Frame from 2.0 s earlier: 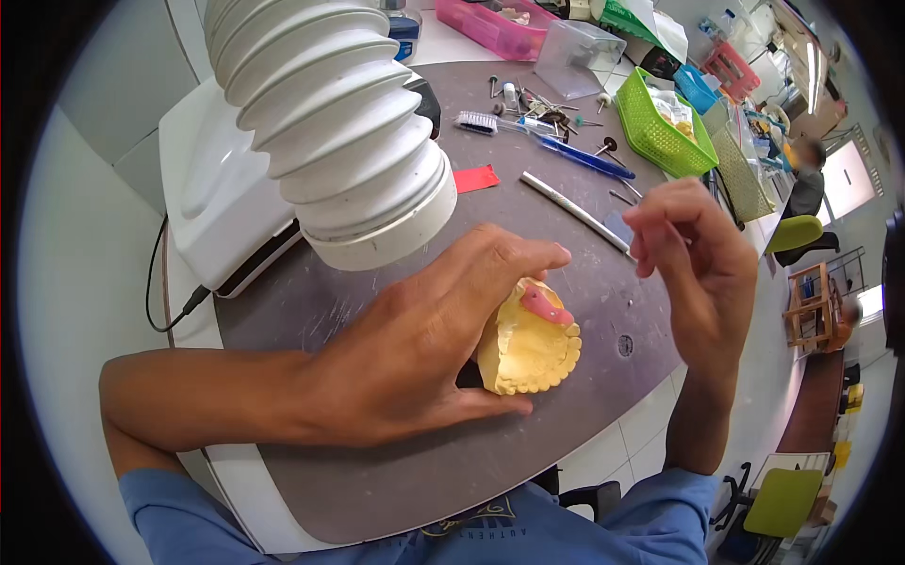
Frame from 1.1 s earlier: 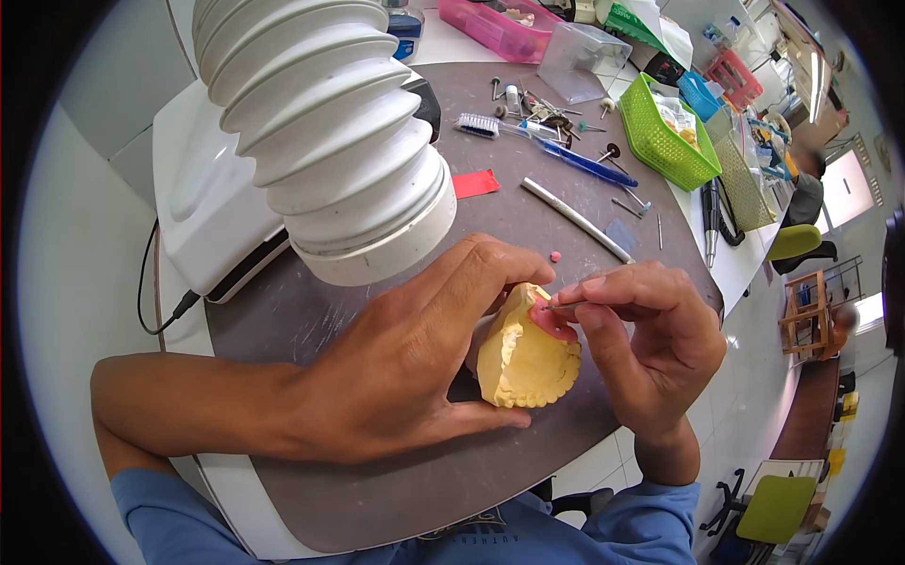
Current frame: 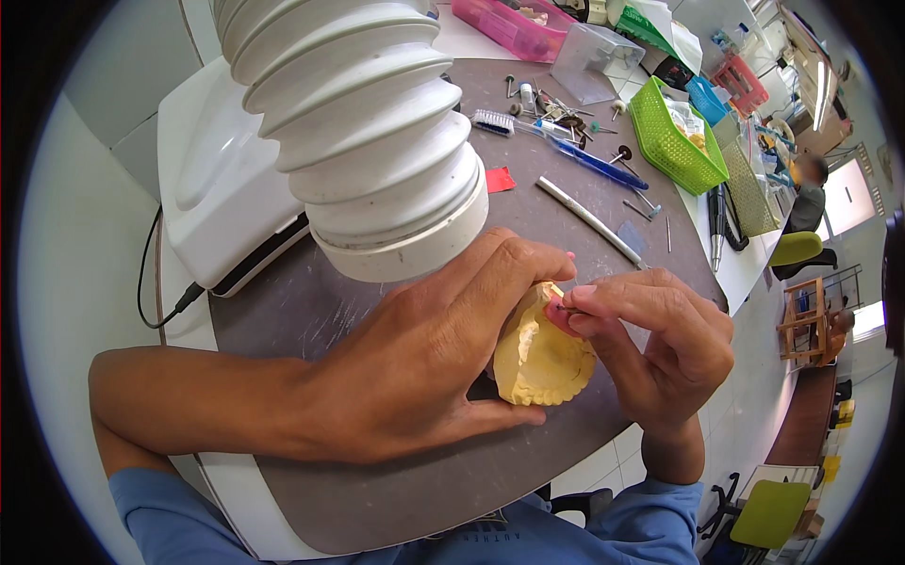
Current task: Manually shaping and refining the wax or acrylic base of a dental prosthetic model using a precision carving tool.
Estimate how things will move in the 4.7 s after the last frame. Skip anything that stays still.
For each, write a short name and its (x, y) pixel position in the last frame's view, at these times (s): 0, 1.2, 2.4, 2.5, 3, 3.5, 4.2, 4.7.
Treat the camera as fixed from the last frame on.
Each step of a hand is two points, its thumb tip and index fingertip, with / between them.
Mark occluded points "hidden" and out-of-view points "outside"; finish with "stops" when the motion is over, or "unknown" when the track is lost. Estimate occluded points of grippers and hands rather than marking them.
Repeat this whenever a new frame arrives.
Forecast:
thin metal dental bur: (571, 311) (611, 288) (574, 265) (574, 265) (574, 265) (574, 265) (574, 265) (585, 273)
silver carving knife: (593, 222) (593, 222) (593, 222) (593, 222) (593, 222) (593, 222) (653, 187) (593, 223)
left hand: (530, 414)/(566, 271) (506, 397)/(555, 288) (510, 319)/(523, 290) (512, 320)/(526, 291) (519, 320)/(526, 281) (521, 314)/(539, 285) (502, 417)/(545, 282) (499, 392)/(562, 283)
right hand: (573, 317)/(577, 286) (614, 293)/(626, 265) (571, 312)/(555, 291) (573, 310)/(556, 289) (579, 299)/(557, 287) (635, 230)/(624, 209) (656, 243)/(653, 205) (583, 288)/(587, 261)

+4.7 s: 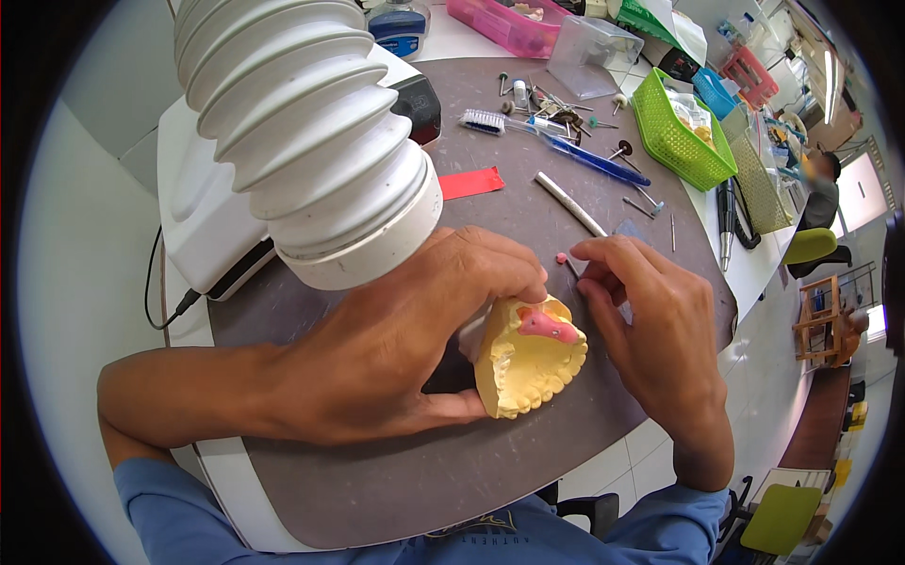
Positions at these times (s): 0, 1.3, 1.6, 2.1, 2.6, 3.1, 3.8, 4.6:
yellow dental cast with pink base piece: (530, 356) (524, 357) (522, 358) (537, 360) (538, 357) (549, 369) (550, 402) (550, 401)
thin metal dental bur: (575, 275) (543, 326) (542, 327) (604, 292) (599, 314) stops
silver carving knife: (577, 210) (577, 210) (577, 210) (577, 210) (588, 222) (712, 413) (648, 468) (655, 462)
left hand: (489, 397)/(545, 287) (491, 389)/(545, 295) (488, 390)/(548, 299) (497, 387)/(553, 338) (490, 381)/(543, 353) (500, 387)/(538, 372) (513, 393)/(532, 418) (515, 401)/(531, 423)
right hand: (580, 291)/(583, 263) (555, 346)/(580, 325) (553, 346)/(582, 329) (601, 304)/(605, 280) (623, 265)/(621, 240) (689, 390)/(721, 377) (580, 460)/(629, 441) (598, 457)/(626, 437)

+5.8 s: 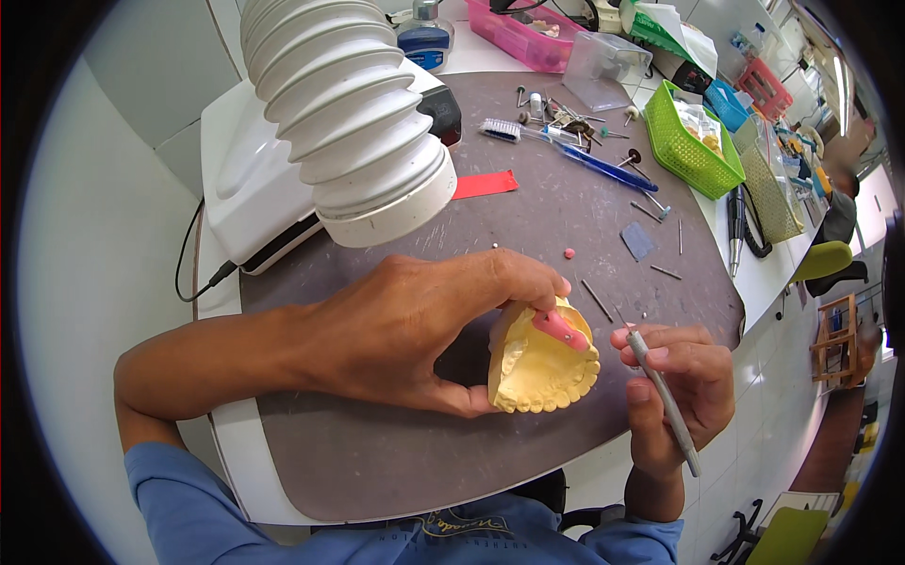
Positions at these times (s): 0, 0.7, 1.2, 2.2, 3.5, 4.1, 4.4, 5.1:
yellow dental cast with pink base piece: (543, 359) (544, 362) (543, 373) (543, 363) (541, 390) stops
thin metal dental bur: (597, 299) (597, 299) (597, 299) (597, 299) (602, 290) (560, 361) (561, 356) (563, 350)
silver carving knife: (662, 391) (683, 381) (617, 357) (664, 378) (628, 239) stops
left hand: (497, 393)/(550, 306) (496, 393)/(532, 298) (511, 404)/(533, 314) (497, 411)/(543, 291) (512, 370)/(523, 335) unknown
right hand: (619, 379)/(652, 351) (622, 372)/(648, 342) (543, 351)/(563, 317) (606, 367)/(634, 309) (614, 299)/(608, 279) (584, 362)/(596, 356) (577, 359)/(589, 349) (581, 347)/(578, 336)

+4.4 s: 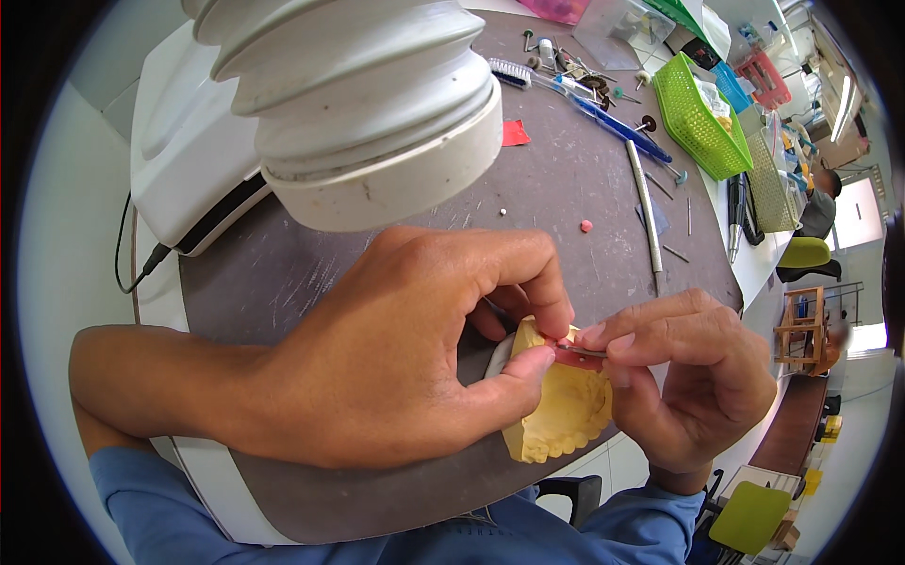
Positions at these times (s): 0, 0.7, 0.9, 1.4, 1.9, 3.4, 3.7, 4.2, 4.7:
thin metal dental bur: (584, 352) (584, 342) (592, 346) (582, 348) (583, 351) (635, 360) (635, 392) (704, 321) (592, 286)
left hand: (528, 361)/(538, 337) (529, 354)/(538, 334) (534, 358)/(538, 335) (524, 355)/(543, 334) (526, 354)/(542, 334) (520, 488)/(538, 345) (521, 486)/(536, 347) (534, 472)/(555, 323) (514, 444)/(578, 344)
right hand: (605, 357)/(623, 349) (606, 341)/(609, 333) (614, 340)/(623, 335) (612, 352)/(611, 343) (614, 356)/(614, 348) (544, 418)/(592, 365) (552, 406)/(567, 372) (688, 329)/(722, 306) (617, 283)/(635, 248)

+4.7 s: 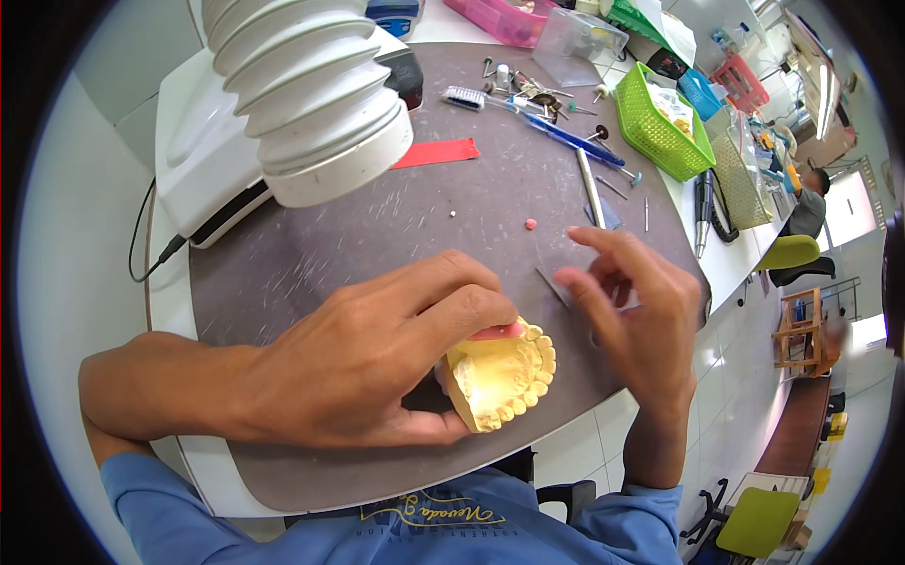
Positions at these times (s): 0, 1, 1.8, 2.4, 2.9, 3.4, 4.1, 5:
yellow dental cast with pink base piece: (501, 373) (471, 317) (481, 343) (484, 347) (483, 349) (483, 346) (477, 337) (479, 338)
silver carving knife: (594, 199) (594, 394) (615, 356) (601, 372) (597, 376) (590, 388) (572, 415) (581, 399)
left hand: (467, 426)/(509, 323) (425, 372)/(487, 247) (457, 391)/(496, 282) (455, 393)/(496, 288) (457, 389)/(498, 286) (460, 390)/(500, 288) (479, 394)/(507, 233) (476, 398)/(503, 209)
right hand: (564, 278)/(579, 244) (566, 375)/(581, 362) (534, 326)/(563, 294) (517, 350)/(554, 323) (508, 353)/(541, 324) (505, 352)/(536, 323) (504, 348)/(519, 340) (501, 354)/(518, 330)

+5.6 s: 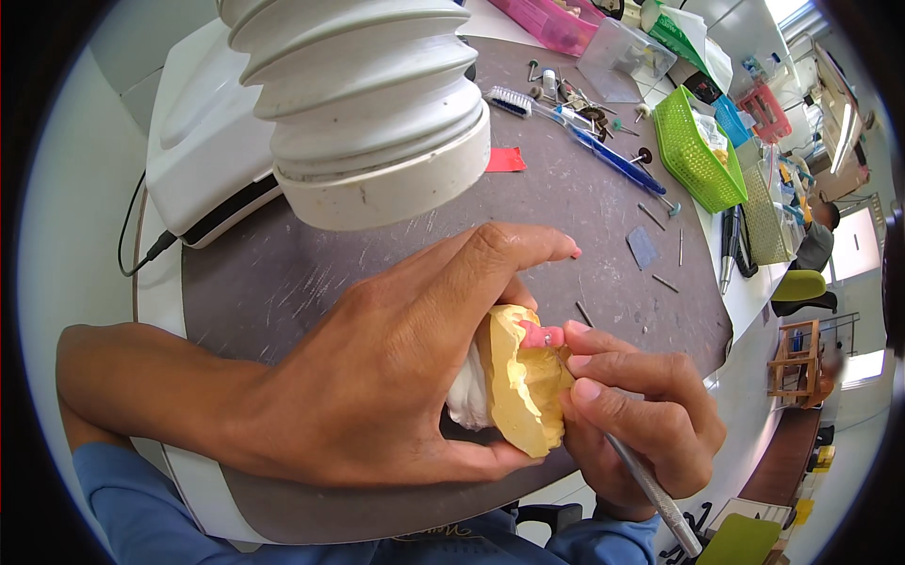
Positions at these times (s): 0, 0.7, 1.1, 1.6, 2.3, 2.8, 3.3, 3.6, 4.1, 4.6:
yellow dental cast with pink base piece: (526, 379) (527, 380) (521, 374) (521, 381) (516, 370) (528, 381) (525, 382) (520, 386) (522, 393) (539, 400)
thin metal dental bur: (584, 314) (584, 314) (584, 314) (584, 314) (584, 314) (584, 314) (584, 314) (584, 314) (652, 328) (582, 439)
silver carving knife: (632, 465) (628, 481) (617, 483) (745, 331) (630, 233) stops
left hand: (506, 433)/(568, 238) (509, 427)/(587, 234) (501, 425)/(566, 224) (490, 437)/(561, 298) (507, 418)/(524, 291) (500, 364)/(523, 329) (510, 359)/(520, 338) (509, 366)/(521, 329) (450, 427)/(582, 299) (505, 457)/(567, 316)
right hand: (539, 397)/(579, 389) (556, 408)/(561, 390) (549, 400)/(549, 391) (703, 292)/(712, 276) (558, 392)/(600, 304) (510, 443)/(573, 342) (534, 434)/(594, 336) (599, 330)/(609, 299) (648, 330)/(667, 314) (590, 418)/(627, 414)

